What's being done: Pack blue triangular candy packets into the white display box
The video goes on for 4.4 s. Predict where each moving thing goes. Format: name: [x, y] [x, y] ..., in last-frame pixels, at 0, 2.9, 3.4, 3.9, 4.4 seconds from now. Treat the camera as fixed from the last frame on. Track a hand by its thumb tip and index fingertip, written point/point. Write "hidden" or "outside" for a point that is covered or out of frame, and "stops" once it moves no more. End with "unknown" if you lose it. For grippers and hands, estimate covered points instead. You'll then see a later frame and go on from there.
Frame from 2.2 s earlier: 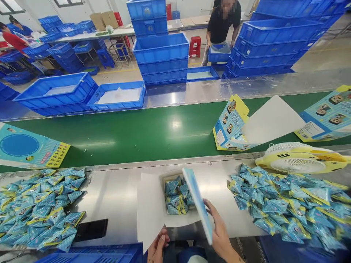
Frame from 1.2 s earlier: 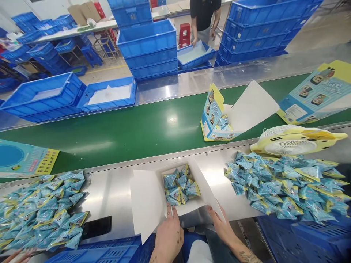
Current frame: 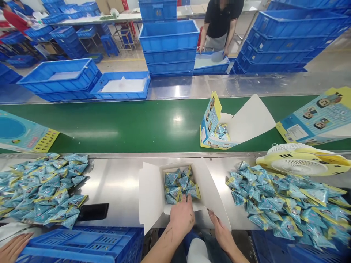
white display box with blue and yellow lid: [181, 188] [206, 133] stops
handful of blue triangular candy packets: hidden hidden [240, 179] [222, 175] [258, 141]
left hand: [189, 210]/[189, 194] [217, 187]/[215, 175] [240, 181]/[238, 170] [227, 169]/[223, 171] [269, 134]/[255, 134]
right hand: [210, 210]/[205, 206] [252, 201]/[245, 197] [284, 215]/[275, 210] [252, 181]/[256, 168] [264, 183]/[255, 171]

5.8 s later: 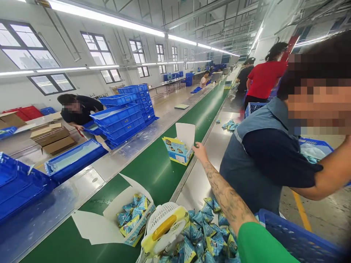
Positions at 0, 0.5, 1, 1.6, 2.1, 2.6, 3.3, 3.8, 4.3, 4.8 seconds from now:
pile of blue triangular candy packets: [206, 237] [206, 237] [206, 237] [187, 259] outside outside [190, 255] [192, 258] [191, 258] [185, 257]
right hand: [193, 146]/[195, 143] outside outside outside unknown

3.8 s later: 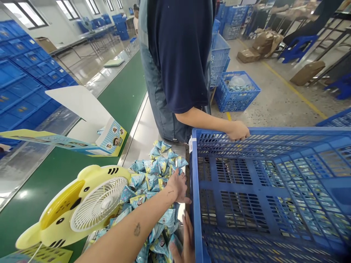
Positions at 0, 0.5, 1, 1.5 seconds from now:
pile of blue triangular candy packets: [152, 203] [150, 204] [145, 209] [144, 204]
left hand: [192, 201]/[184, 188] [186, 192]/[186, 188] [184, 174]/[184, 166] [185, 170]/[179, 159]
right hand: [174, 239]/[183, 217] [176, 205]/[182, 193] [174, 197]/[186, 186] [168, 198]/[178, 185]

